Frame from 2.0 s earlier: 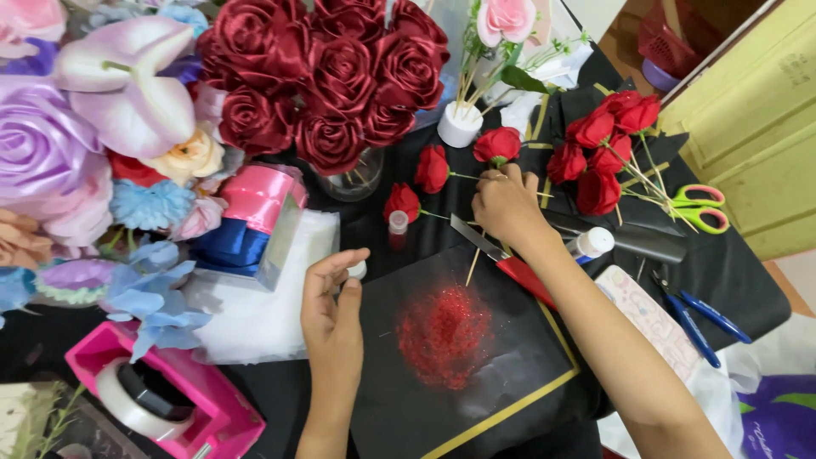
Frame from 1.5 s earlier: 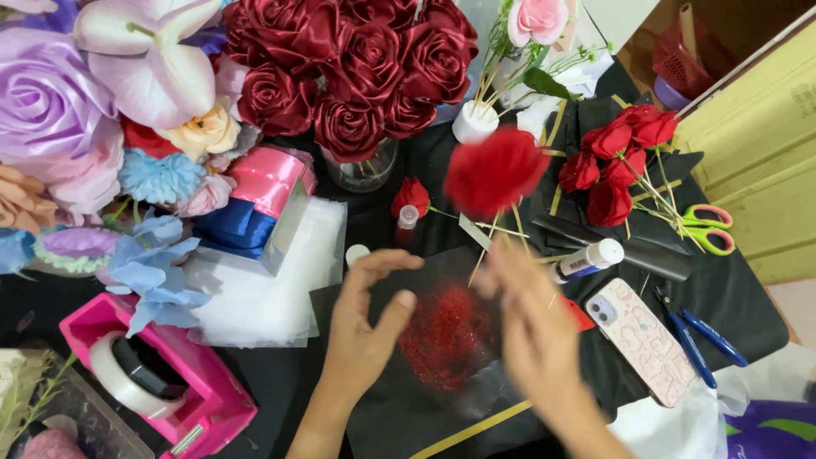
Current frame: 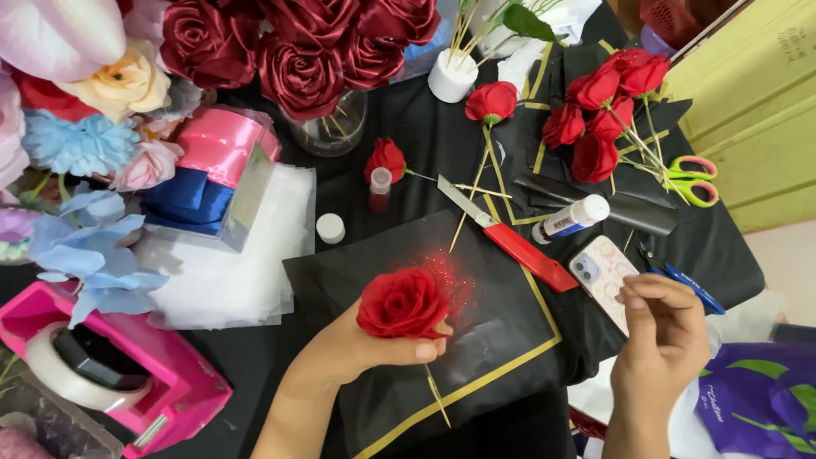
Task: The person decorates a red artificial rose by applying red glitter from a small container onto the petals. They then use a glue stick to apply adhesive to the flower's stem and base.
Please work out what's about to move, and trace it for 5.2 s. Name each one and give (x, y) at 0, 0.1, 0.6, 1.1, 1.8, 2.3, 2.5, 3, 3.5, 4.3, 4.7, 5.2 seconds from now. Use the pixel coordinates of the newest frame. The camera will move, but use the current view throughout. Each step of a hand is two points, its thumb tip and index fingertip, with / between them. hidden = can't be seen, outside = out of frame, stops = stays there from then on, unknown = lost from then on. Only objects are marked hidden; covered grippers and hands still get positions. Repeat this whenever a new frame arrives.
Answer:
red artificial rose on a wooden stick: (403, 303) (401, 300) (410, 307) (412, 307) (394, 287) (413, 292) (419, 293) (435, 313) (446, 332) (450, 344) (452, 345) (447, 340)
blue and white glue stick: (570, 219) (570, 219) (570, 219) (570, 219) (570, 219) (575, 216) (595, 223) (575, 278) (546, 281) (471, 290) (483, 287) (498, 303)
left hand: (436, 351)/(434, 320) (433, 344)/(433, 315) (446, 351)/(438, 322) (449, 352)/(438, 327) (429, 328)/(422, 309) (444, 317)/(438, 334) (446, 308)/(430, 342) (461, 379)/(456, 323) (478, 381)/(466, 356) (473, 368)/(481, 332) (472, 371)/(472, 342) (475, 368)/(465, 343)
right hand: (635, 292)/(637, 292) (610, 318)/(599, 322) outside (563, 414)/(540, 442) (628, 289)/(619, 284) (562, 228)/(574, 200) (583, 239)/(574, 211) (592, 303)/(596, 263) (573, 283)/(560, 246) (492, 300)/(479, 253) (491, 292)/(488, 256) (504, 314)/(490, 276)

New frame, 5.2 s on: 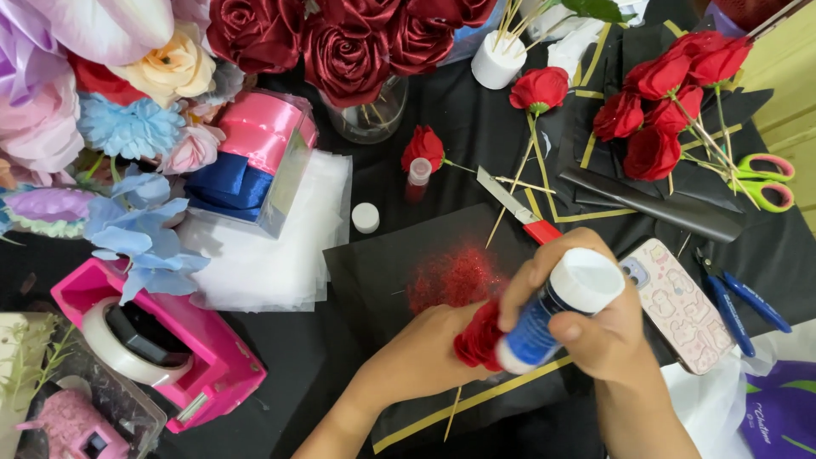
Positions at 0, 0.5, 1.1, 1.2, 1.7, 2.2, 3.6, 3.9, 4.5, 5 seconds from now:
red artificial rose on a wooden stick: (482, 339) (490, 341) (495, 348) (493, 355) (491, 360) (488, 365) (493, 353) (476, 348) (481, 339) (481, 337)
blue and white glue stick: (555, 315) (562, 296) (539, 286) (526, 302) (517, 313) (519, 324) (514, 290) (538, 329) (567, 338) (575, 356)
left hand: (510, 371)/(501, 343) (510, 372)/(497, 350) (511, 378)/(489, 356) (510, 379)/(499, 355) (506, 372)/(492, 355) (513, 376)/(487, 361) (506, 374)/(472, 362) (505, 373)/(481, 357) (519, 373)/(502, 342) (512, 371)/(505, 329)
right hand: (554, 324)/(537, 279) (551, 300)/(545, 262) (524, 289)/(533, 253) (517, 317)/(521, 265) (519, 330)/(514, 276) (513, 349)/(511, 298) (497, 306)/(489, 267) (527, 346)/(517, 292) (566, 367)/(560, 311) (578, 385)/(584, 331)

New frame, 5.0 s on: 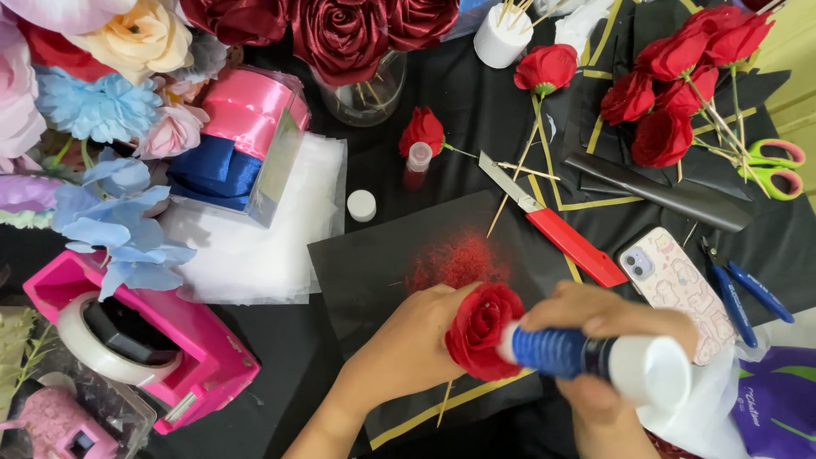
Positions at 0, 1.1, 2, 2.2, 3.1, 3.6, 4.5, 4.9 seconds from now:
red artificial rose on a wooden stick: (483, 331) (482, 327) (488, 333) (493, 349) (502, 366) (482, 352) (500, 359) (482, 332)
blue and white glue stick: (587, 357) (592, 370) (631, 324) (666, 348) (585, 291) (579, 379) (549, 305) (532, 385)
left hand: (516, 367)/(509, 323) (509, 360)/(513, 315) (508, 370)/(508, 324) (517, 391)/(507, 353) (514, 388)/(481, 370) (519, 401)/(495, 365) (512, 384)/(469, 365) (500, 370)/(471, 353)
right hand: (590, 389)/(595, 330) (625, 416)/(623, 345) (665, 351)/(669, 294) (750, 400)/(703, 308) (623, 291)/(596, 253) (612, 417)/(597, 344) (521, 330)/(535, 265) (517, 434)/(513, 352)

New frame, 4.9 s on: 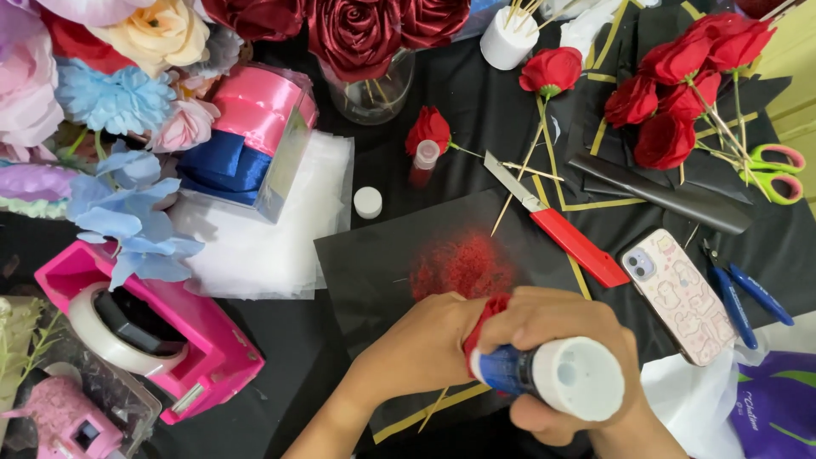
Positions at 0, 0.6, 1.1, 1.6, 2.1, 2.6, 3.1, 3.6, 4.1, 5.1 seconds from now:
red artificial rose on a wooden stick: (486, 326) (494, 364) (478, 350) (506, 356) (502, 339) (496, 361) (506, 352) (492, 368) (503, 335) (490, 325)
blue and white glue stick: (538, 372) (536, 337) (534, 361) (571, 304) (584, 369) (548, 333) (553, 281) (545, 349) (666, 369) (584, 357)
left hand: (503, 364)/(475, 347) (516, 377)/(492, 354) (507, 374)/(471, 362) (517, 377)/(479, 364) (519, 366)/(484, 349) (511, 364)/(484, 352) (510, 377)/(476, 361) (511, 376)/(492, 363) (529, 373)/(508, 343) (516, 360)/(506, 332)
right hand: (524, 418)/(520, 342) (519, 372)/(524, 305) (516, 407)/(512, 331) (558, 332)/(561, 268) (588, 407)/(559, 340) (538, 358)/(540, 297) (544, 293)/(549, 247) (543, 372)/(541, 314) (761, 417)/(699, 328) (594, 384)/(598, 321)

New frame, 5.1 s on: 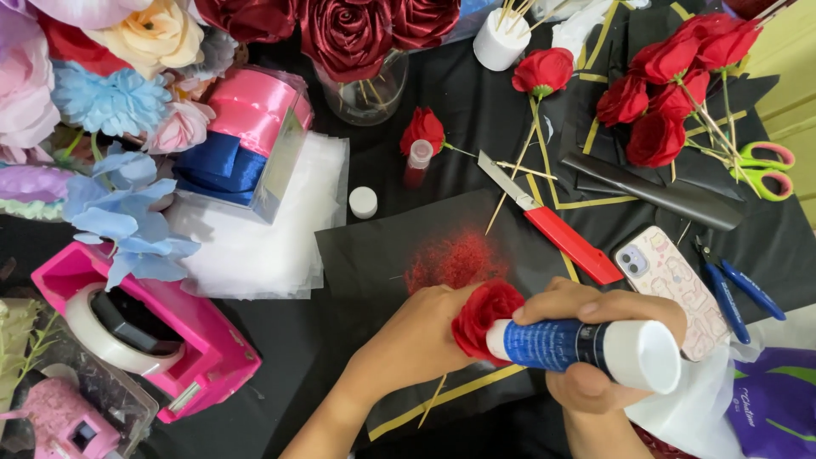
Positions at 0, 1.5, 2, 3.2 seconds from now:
red artificial rose on a wooden stick: (486, 320) (482, 298) (479, 303) (481, 315)
blue and white glue stick: (576, 348) (533, 379) (612, 336) (580, 354)
left hand: (512, 354)/(502, 327) (488, 325)/(477, 322) (501, 334)/(502, 298) (509, 346)/(510, 316)
right hand: (586, 373)/(590, 313) (540, 426)/(556, 354) (643, 381)/(653, 320) (629, 412)/(622, 334)

